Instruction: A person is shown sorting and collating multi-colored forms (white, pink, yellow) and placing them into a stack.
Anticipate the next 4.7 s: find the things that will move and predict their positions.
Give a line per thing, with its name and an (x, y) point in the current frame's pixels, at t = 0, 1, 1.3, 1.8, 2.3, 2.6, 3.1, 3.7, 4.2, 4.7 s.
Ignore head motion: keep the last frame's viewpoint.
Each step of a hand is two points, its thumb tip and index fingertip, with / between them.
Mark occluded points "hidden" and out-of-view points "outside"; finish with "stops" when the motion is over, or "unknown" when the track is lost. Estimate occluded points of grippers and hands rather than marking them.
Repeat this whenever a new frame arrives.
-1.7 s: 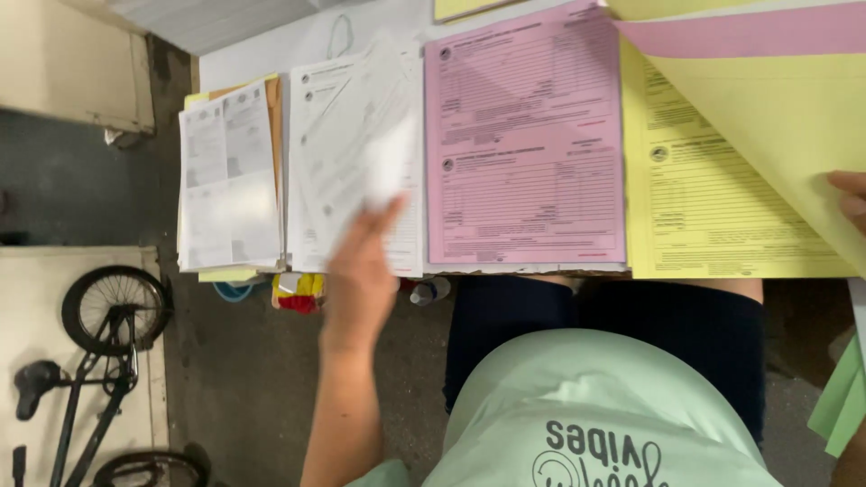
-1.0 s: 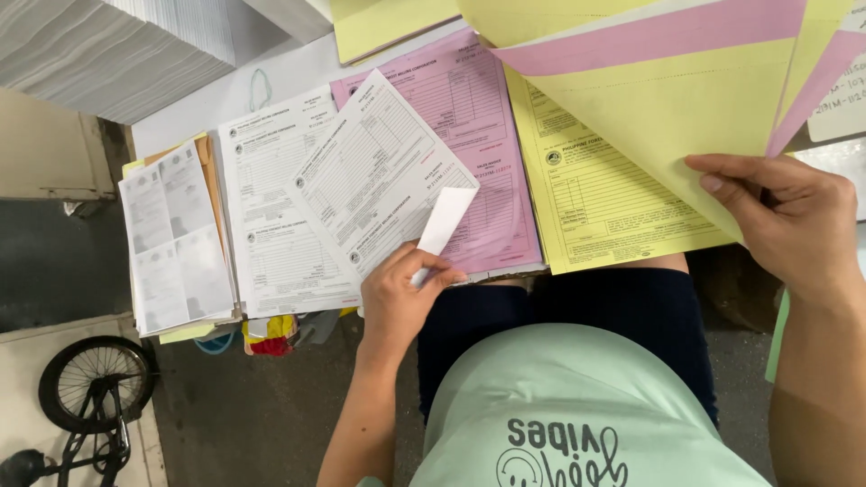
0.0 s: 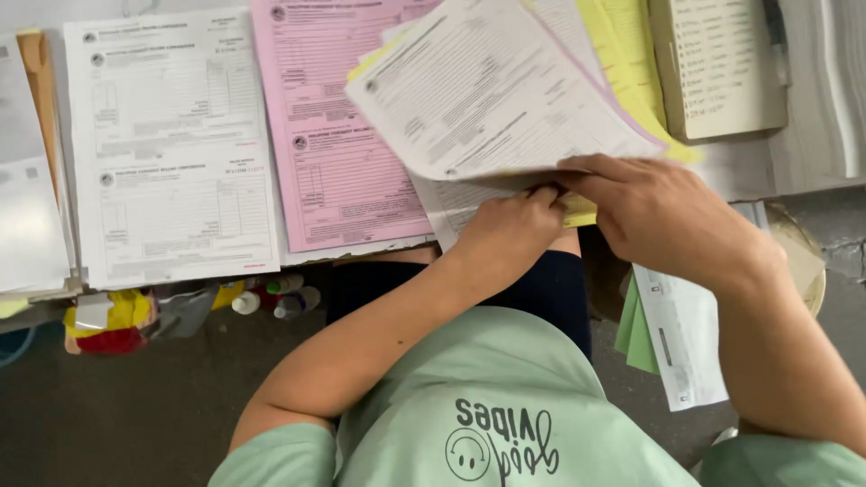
bundle of collated white, pink and yellow forms: (501, 95) (508, 102) (507, 103) (582, 108) (642, 112) (647, 98) (676, 74) (708, 39) (523, 90) (520, 105)
white form: (172, 149) (172, 149) (172, 149) (172, 149) (194, 173) (162, 168) (318, 162) (354, 40) (480, 233) hidden
pink form: (338, 142) (338, 142) (338, 142) (338, 142) (338, 142) (338, 142) (338, 142) (331, 119) hidden hidden
left hand: (540, 222)/(543, 215) (552, 212)/(552, 212) (556, 209)/(557, 207) (479, 260)/(474, 237) (195, 296)/(184, 288) (178, 266)/(113, 245) (401, 278)/(395, 259) (332, 209)/(300, 140) (553, 240)/(554, 226) (570, 231)/(592, 209)
right hand: (602, 205)/(568, 186) (607, 231)/(585, 201) (607, 233)/(588, 202) unknown

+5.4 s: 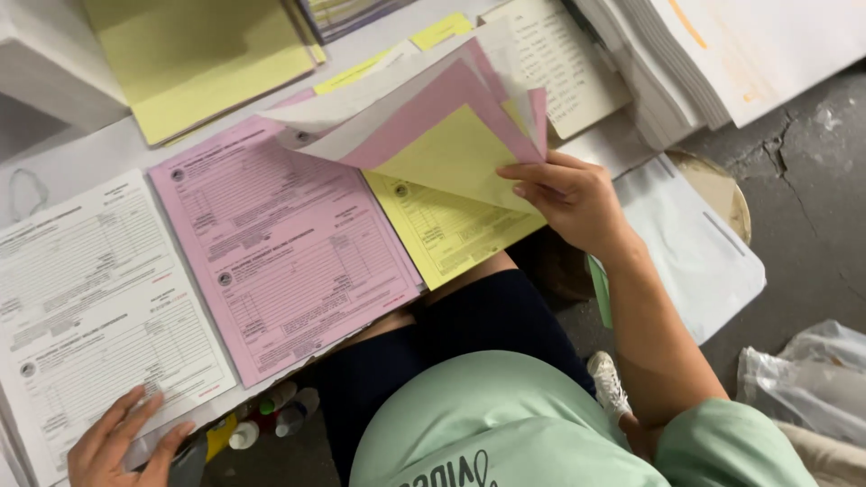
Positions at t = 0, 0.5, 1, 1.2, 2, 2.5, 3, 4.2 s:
bundle of collated white, pink and yellow forms: (433, 129) (446, 114) (476, 103) (489, 96) (492, 92) (334, 147) (384, 159) (464, 106)
white form: (101, 325) (109, 303) (169, 268) (228, 237) (196, 194) (312, 233) (378, 255) hidden
pink form: (284, 250) (284, 250) (284, 250) (284, 250) (233, 241) hidden hidden hidden
left hand: (185, 425)/(164, 405) (140, 408)/(138, 405) (281, 331)/(299, 291) (352, 321)/(346, 317) (261, 293)/(242, 267) (449, 238)/(454, 207) (476, 230)/(470, 220) (251, 383)/(225, 355)
right hand: (520, 187)/(509, 166) (523, 180)/(514, 161) (537, 172)/(531, 155) (551, 157)/(549, 146) (561, 142)/(556, 128) (513, 160)/(519, 170) (502, 232)/(472, 202) (531, 225)/(514, 189)

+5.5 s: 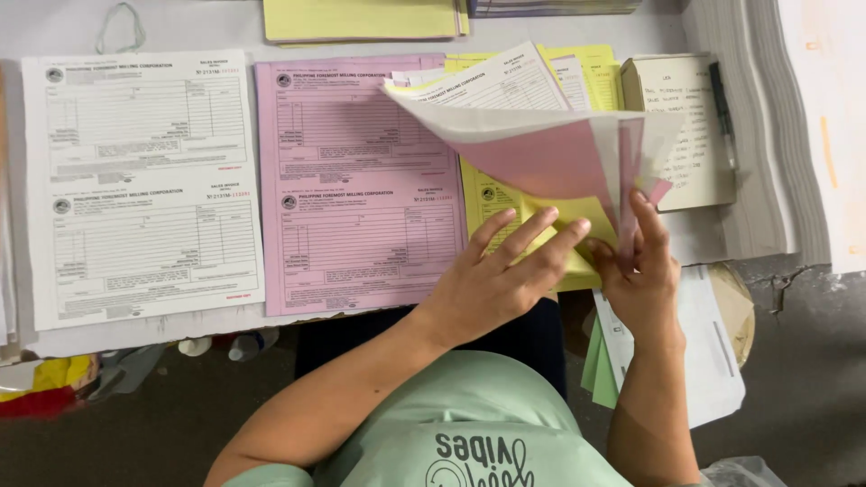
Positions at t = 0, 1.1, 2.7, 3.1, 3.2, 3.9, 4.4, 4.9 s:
bundle of collated white, pink and yellow forms: (541, 142) (624, 115) (610, 104) (633, 135) (640, 133) (628, 131) (699, 125) (503, 141)
white form: (149, 187) (149, 187) (120, 149) (401, 145) (406, 156) (402, 136) (413, 80) (476, 216)
pink form: (359, 189) (359, 189) (359, 189) (359, 189) (359, 189) (424, 207) (464, 83) hidden
left hand: (558, 271)/(581, 242) (509, 265)/(513, 210) (163, 252)/(125, 225) (404, 293)/(399, 276) (402, 285)/(398, 275) (370, 249)/(351, 260) (421, 203)/(453, 151) (543, 248)/(541, 239)
right hand: (601, 248)/(637, 198) (664, 225)/(659, 210) (668, 206)/(659, 190) (674, 220)/(668, 206) (672, 219)/(666, 206) (666, 218)/(657, 208) (755, 168)/(750, 150) (586, 255)/(580, 203)

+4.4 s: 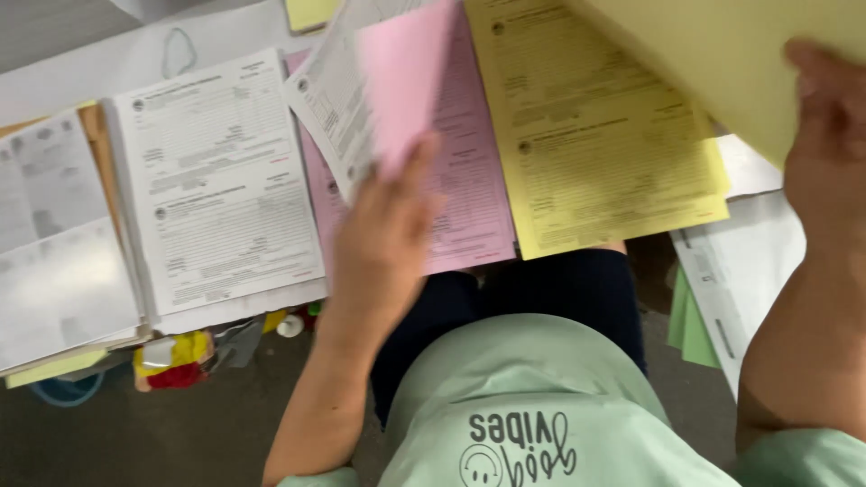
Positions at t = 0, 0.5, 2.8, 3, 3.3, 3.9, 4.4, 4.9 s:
bundle of collated white, pink and yellow forms: (731, 54) (506, 119) hidden (642, 91) (634, 95) (633, 89) (599, 75) (554, 55)
white form: (338, 95) (490, 204) hidden hidden hidden hidden hidden hidden
white form: (219, 187) (219, 187) (354, 178) (365, 180) (366, 155) (367, 132) (462, 148) (554, 164)
pink form: (460, 183) (460, 183) (460, 183) (460, 183) (440, 231) (402, 209) (309, 90) hidden
white form: hidden hidden (204, 221) (241, 194) stops
left hand: (421, 200)/(435, 145) (570, 222)/(566, 214) (425, 282)/(421, 265) (431, 281)/(427, 270) (412, 261)/(395, 259) (365, 233)/(371, 250) (337, 176)/(324, 129) (576, 224)/(575, 217)
right hand: (813, 90)/(800, 69) (611, 224)/(594, 170) unknown

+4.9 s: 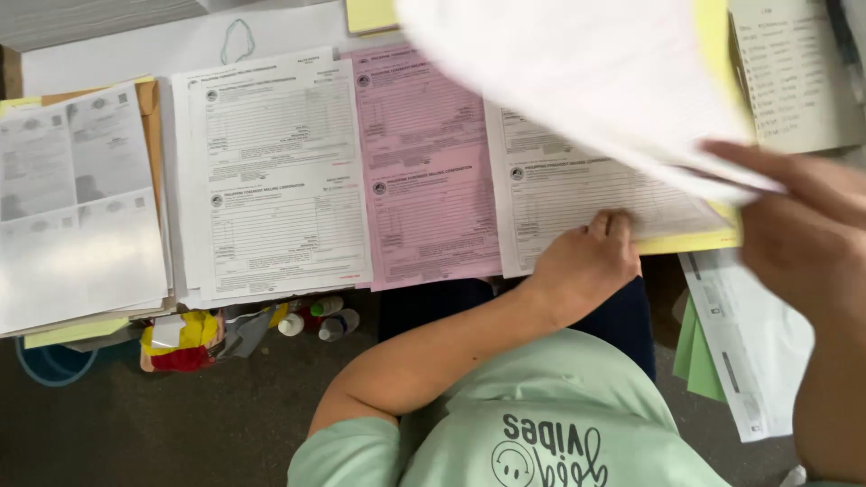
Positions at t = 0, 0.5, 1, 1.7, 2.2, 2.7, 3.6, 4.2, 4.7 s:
bundle of collated white, pink and yellow forms: (595, 74) (547, 121) (576, 127) (599, 129) (563, 125) (556, 127) (564, 126) (641, 108) (682, 98)
white form: (582, 183) (511, 217) hidden hidden hidden hidden hidden hidden hidden
white form: (277, 183) (277, 183) (277, 183) (277, 183) (277, 183) (277, 183) (277, 183) (277, 183) (254, 194)
left hand: (600, 245)/(600, 237) (609, 224)/(612, 218) (369, 263)/(343, 224) (519, 293)/(513, 265) (572, 249)/(567, 247) (591, 229)/(583, 222) (570, 236)/(564, 223) (298, 304)/(284, 274) (258, 283)/(249, 274)
right hand: (756, 202)/(728, 175) (653, 239)/(639, 207) (664, 229)/(671, 210) (678, 212)/(687, 191) (657, 215)/(657, 195) (669, 211)/(655, 178) (645, 244)/(647, 200) (705, 194)/(697, 169) (736, 196)/(729, 167)

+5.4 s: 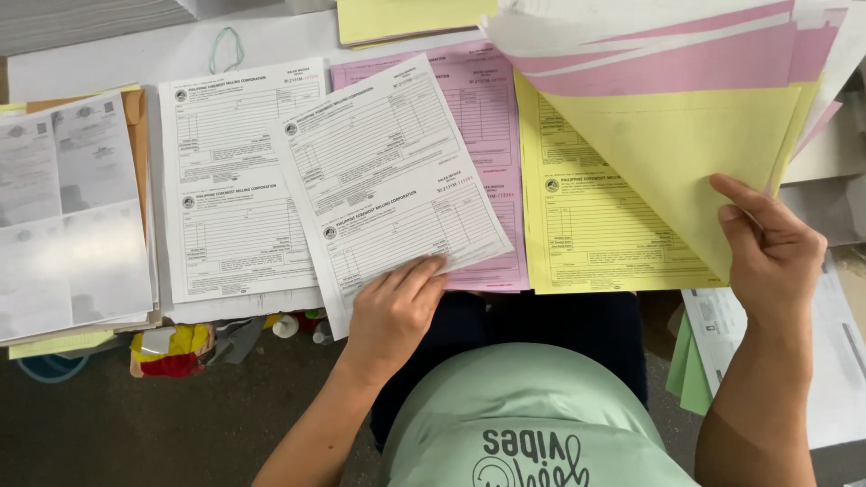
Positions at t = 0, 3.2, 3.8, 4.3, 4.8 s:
bundle of collated white, pink and yellow forms: (683, 108) (689, 124) (709, 118) (655, 60) (556, 128)
white form: (237, 189) (340, 174) (377, 84) (548, 191) (489, 212)
pink form: hidden (474, 169) (378, 147) hidden hidden
left hand: (439, 285)/(442, 277) (393, 263)/(422, 234) (347, 217)/(318, 176) (583, 260)/(591, 249) (589, 242)/(595, 232)
right hand: (728, 210)/(724, 189) (768, 209)/(785, 189) (753, 203)/(842, 159) (845, 198)/(824, 216) (632, 257)/(629, 226)

